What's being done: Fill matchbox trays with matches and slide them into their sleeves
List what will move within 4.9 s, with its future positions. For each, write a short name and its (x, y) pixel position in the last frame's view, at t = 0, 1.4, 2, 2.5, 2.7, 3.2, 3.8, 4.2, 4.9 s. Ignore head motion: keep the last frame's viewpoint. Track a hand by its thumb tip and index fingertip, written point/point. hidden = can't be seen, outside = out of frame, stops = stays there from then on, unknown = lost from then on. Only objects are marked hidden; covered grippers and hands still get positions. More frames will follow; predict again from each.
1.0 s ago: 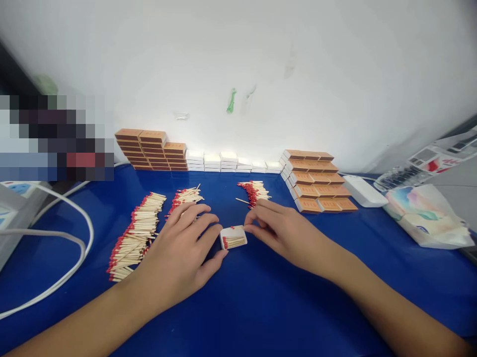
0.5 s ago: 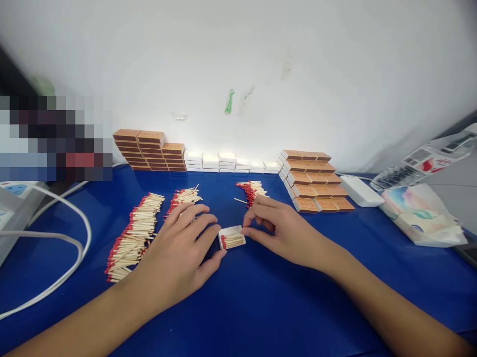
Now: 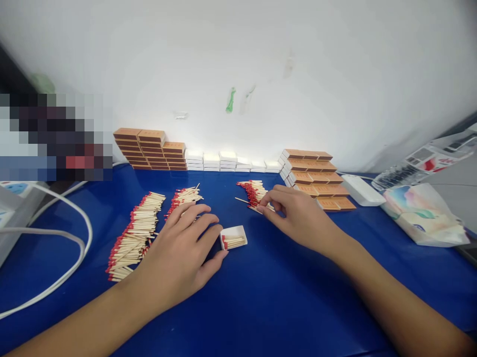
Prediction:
small bunch of red-tipped matches: (255, 209) (235, 231) hidden hidden hidden hidden hidden hidden hidden
right hand: (260, 206)/(263, 212) (242, 228)/(242, 229) (268, 209)/(271, 213) (267, 209)/(269, 214) (265, 210)/(270, 216) (260, 212)/(263, 216) stops

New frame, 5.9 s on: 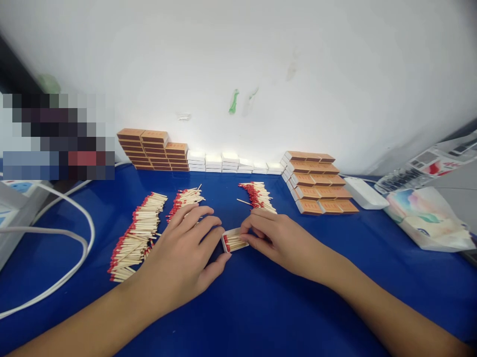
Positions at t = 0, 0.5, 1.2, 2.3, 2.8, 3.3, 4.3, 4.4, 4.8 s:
small bunch of red-tipped matches: hidden (258, 210) (261, 213) (236, 237) hidden hidden hidden hidden hidden
small bunch of red-tipped matches: hidden hidden hidden hidden (262, 209) (259, 213) (259, 219) (257, 219) (234, 240)
right hand: (244, 235)/(243, 239) (267, 211)/(271, 217) (271, 214)/(274, 219) (242, 241)/(243, 241) (273, 210)/(273, 214) (267, 214)/(269, 221) (264, 217)/(267, 225) (260, 219)/(264, 226) (243, 237)/(242, 240)

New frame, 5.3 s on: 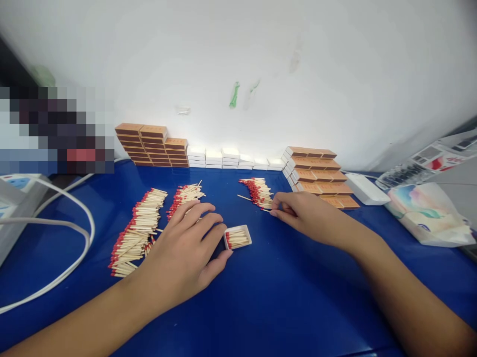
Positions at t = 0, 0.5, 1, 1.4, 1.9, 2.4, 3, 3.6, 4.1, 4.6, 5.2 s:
small bunch of red-tipped matches: (266, 208) (268, 210) (257, 215) (238, 236) hidden hidden hidden hidden hidden hidden hidden
right hand: (276, 211)/(281, 218) (277, 209)/(278, 213) (264, 217)/(268, 223) (248, 229)/(248, 232) (275, 207)/(276, 211) (272, 209)/(273, 214) (269, 209)/(272, 214) (271, 211)/(275, 216) (271, 210)/(273, 216) (262, 215)/(265, 220) (267, 205)/(269, 210)

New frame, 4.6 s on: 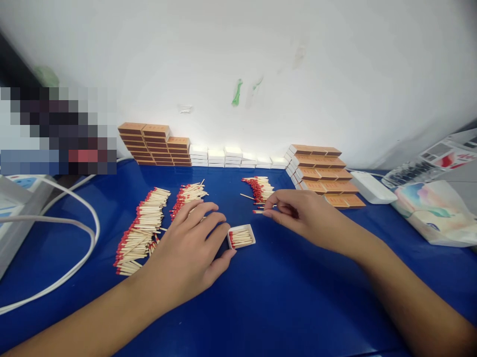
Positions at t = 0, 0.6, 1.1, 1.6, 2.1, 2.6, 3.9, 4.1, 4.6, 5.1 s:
small bunch of red-tipped matches: hidden (263, 207) (264, 207) (266, 207) (266, 206) (266, 207) (242, 236) (242, 238) hidden hidden
right hand: (266, 214)/(268, 219) (271, 204)/(272, 209) (271, 206)/(273, 212) (274, 206)/(276, 210) (275, 206)/(275, 209) (274, 206)/(275, 210) (250, 234)/(251, 235) (253, 232)/(252, 235) (268, 208)/(265, 209) (264, 208)/(259, 209)

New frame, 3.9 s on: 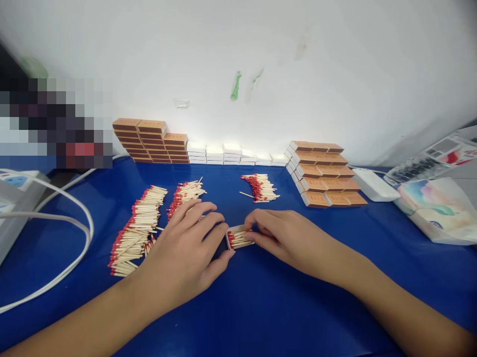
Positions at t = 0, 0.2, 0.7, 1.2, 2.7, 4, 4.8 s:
small bunch of red-tipped matches: hidden hidden hidden (261, 202) (263, 204) (258, 208) (241, 234)
right hand: (249, 233)/(249, 234) (251, 231)/(250, 234) (267, 206)/(264, 207) (263, 206)/(258, 207) (272, 204)/(274, 209) (265, 208)/(267, 213) (252, 232)/(251, 234)

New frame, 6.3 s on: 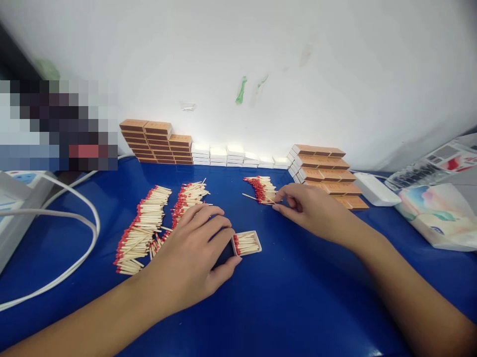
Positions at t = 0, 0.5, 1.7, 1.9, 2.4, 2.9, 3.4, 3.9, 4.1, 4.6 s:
white matchbox tray: (247, 243) (247, 243) (243, 234) stops
small bunch of red-tipped matches: (268, 202) (270, 204) (242, 230) (242, 232) hidden hidden hidden hidden hidden hidden
small bunch of red-tipped matches: hidden hidden hidden hidden hidden (269, 201) (272, 205) (271, 210) (269, 211) (268, 212)
left hand: (240, 250)/(237, 237) (240, 251)/(236, 238) (235, 241)/(232, 229) stops
right hand: (277, 204)/(280, 207) (280, 206)/(284, 210) (252, 228)/(251, 230) (254, 227)/(254, 229) (260, 216)/(258, 219) (281, 200)/(280, 201) (281, 202)/(287, 208) (279, 210)/(283, 212) (275, 210)/(281, 214) (276, 207)/(280, 212)

